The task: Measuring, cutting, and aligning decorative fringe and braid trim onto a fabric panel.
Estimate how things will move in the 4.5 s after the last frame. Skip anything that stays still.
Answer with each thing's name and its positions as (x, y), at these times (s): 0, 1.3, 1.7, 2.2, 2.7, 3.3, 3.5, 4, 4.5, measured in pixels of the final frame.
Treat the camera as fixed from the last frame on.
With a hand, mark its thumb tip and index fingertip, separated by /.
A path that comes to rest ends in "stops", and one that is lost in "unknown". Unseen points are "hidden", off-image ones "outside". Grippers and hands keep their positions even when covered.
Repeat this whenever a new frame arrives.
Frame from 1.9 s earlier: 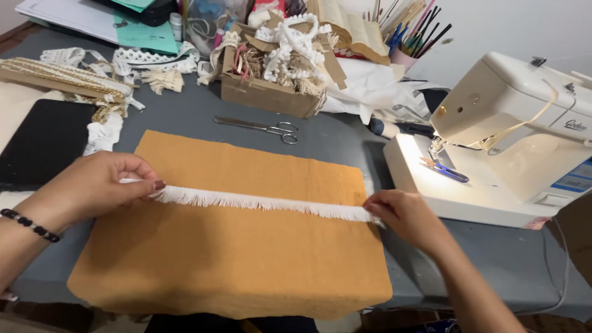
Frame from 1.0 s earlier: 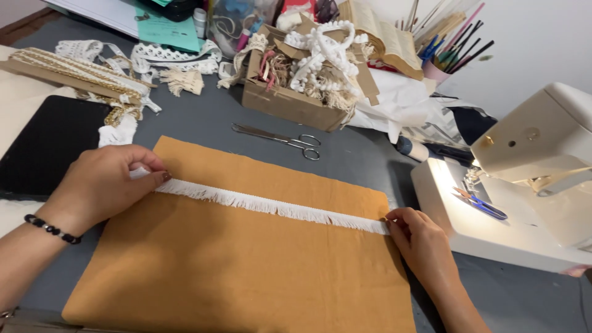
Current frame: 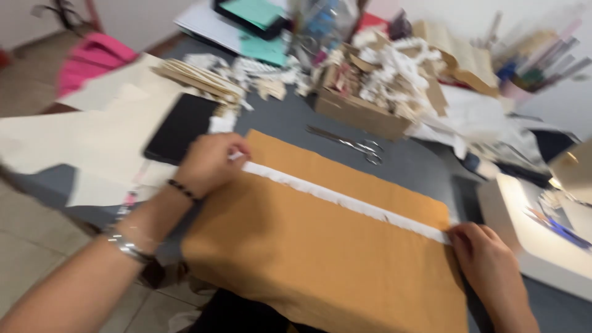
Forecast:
white fringe trim strip: (339, 199) (333, 201) (325, 201) (329, 201) (338, 203) (330, 200) (327, 199) (324, 198) (328, 200)
left hand: (242, 159)/(248, 156) (234, 159)/(231, 161) (231, 160)/(230, 161) (232, 159)/(230, 160) (248, 153)/(248, 145) (291, 202)/(288, 196) (277, 175)/(276, 177) (260, 168)/(254, 169) (261, 163)/(253, 168)
right hand: (454, 238)/(451, 234) (452, 235)/(458, 233) (453, 234)/(456, 240) (453, 236)/(458, 242) (456, 234)/(456, 224) (370, 201)/(365, 200) (359, 208)/(354, 203) (357, 209)/(354, 204) (361, 202)/(362, 202)

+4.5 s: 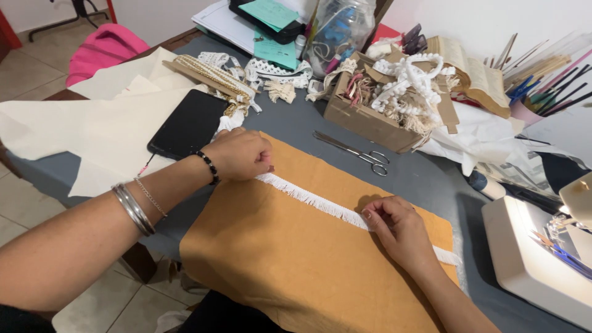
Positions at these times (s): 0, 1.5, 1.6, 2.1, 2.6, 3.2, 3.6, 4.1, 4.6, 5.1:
mustard fabric panel: (320, 242) (320, 242) (320, 242) (320, 242) (320, 242) (320, 242) (320, 242) (334, 246) (316, 227) (316, 227)
left hand: (268, 166)/(259, 171) (282, 221)/(281, 170) (272, 218)/(267, 168) (265, 204)/(245, 162) (210, 168)/(230, 147) (165, 243)/(165, 246) (194, 274)/(197, 264) (165, 303)/(174, 286) unknown
right hand: (367, 213)/(368, 213) (432, 288)/(435, 242) (440, 292)/(449, 250) (450, 290)/(457, 256) (491, 277)/(500, 311) outside outside outside outside (442, 226)/(438, 227)

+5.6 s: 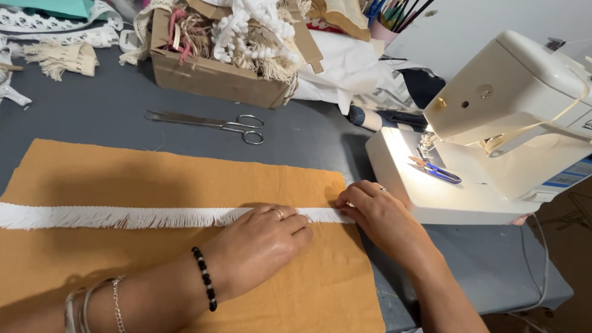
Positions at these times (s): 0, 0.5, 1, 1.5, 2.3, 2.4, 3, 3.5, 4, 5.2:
white fringe trim strip: (180, 217) (175, 218) (243, 216) (204, 217) (202, 222) (204, 222) (207, 222) (218, 226) (222, 225) (173, 228)
left hand: (286, 242)/(302, 237) (282, 239)/(299, 232) (232, 218)/(226, 221) (58, 211)/(55, 209) (53, 205)/(48, 211) (53, 204)/(47, 211) (51, 204)/(51, 206) (206, 208)/(203, 218) (224, 212)/(212, 214) (258, 323)/(271, 236)
right hand: (346, 207)/(342, 205) (350, 206)/(350, 210) (343, 211)/(344, 204) (341, 208)/(346, 211) (350, 214)/(353, 215) (351, 214)/(354, 216) (349, 208)/(346, 208) (305, 216)/(305, 219) (305, 213)/(307, 220) (345, 226)/(334, 217)

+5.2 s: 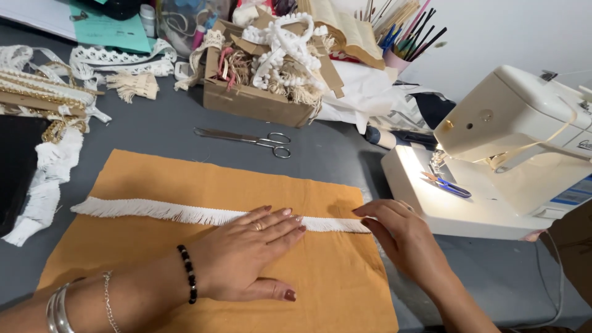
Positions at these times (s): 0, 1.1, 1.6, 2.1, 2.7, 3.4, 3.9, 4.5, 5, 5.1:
white fringe trim strip: (222, 217) (222, 216) (225, 215) (222, 216) (234, 215) (252, 215) (249, 212) (248, 212) (252, 206) (252, 206)
left hand: (293, 296)/(302, 228) (311, 267)/(294, 240) (309, 273)/(294, 240) (306, 272)/(292, 240) (295, 293)/(296, 226) (105, 201)/(102, 214) (164, 220)/(172, 188) (126, 173)/(111, 175) (119, 172)/(114, 165) (114, 164)/(115, 149)
right hand: (366, 222)/(356, 214) (324, 247)/(316, 233) (355, 242)/(350, 239) (370, 248)/(364, 233) (367, 266)/(363, 220) (367, 257)/(360, 218) (372, 242)/(360, 216) (364, 258)/(360, 217) (364, 254)/(360, 216) (366, 252)/(360, 218)

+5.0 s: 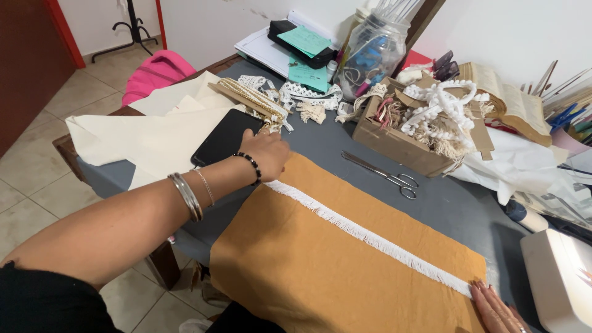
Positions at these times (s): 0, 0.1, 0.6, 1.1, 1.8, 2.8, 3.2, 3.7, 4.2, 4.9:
white fringe trim strip: (357, 231) (357, 231) (355, 231) (357, 230) (357, 231) (295, 199) (295, 200) (293, 198) (336, 215) (359, 229)
left hand: (281, 165)/(279, 160) (281, 159)/(284, 149) (315, 222)/(302, 172) (297, 209)/(281, 158) (298, 228)/(295, 205) (278, 191)/(280, 195) (275, 191)/(273, 197) (274, 199)/(272, 200) (304, 250)/(316, 204) (290, 250)/(316, 209)
right hand: (464, 331)/(470, 288) (467, 330)/(470, 290) outside/(470, 288) outside/(470, 288) outside/(472, 289) (303, 201)/(293, 197) (297, 199)/(285, 192) (300, 200)/(287, 190) (348, 261)/(343, 212) outside/(468, 292)

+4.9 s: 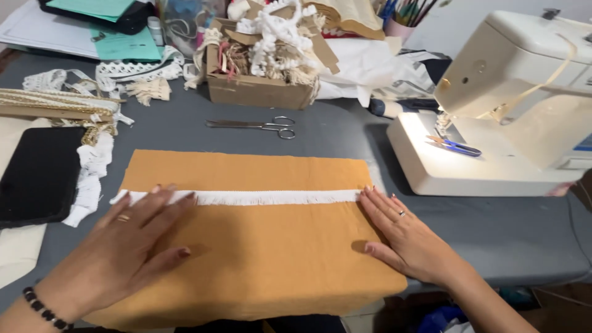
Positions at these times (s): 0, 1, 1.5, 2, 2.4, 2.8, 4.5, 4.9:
cardboard card wound with gold and white braid trim: (54, 105) (54, 105) (54, 105) (54, 105) (63, 106) (69, 110) outside outside
right hand: (363, 248)/(358, 199) (462, 217)/(430, 213) unknown

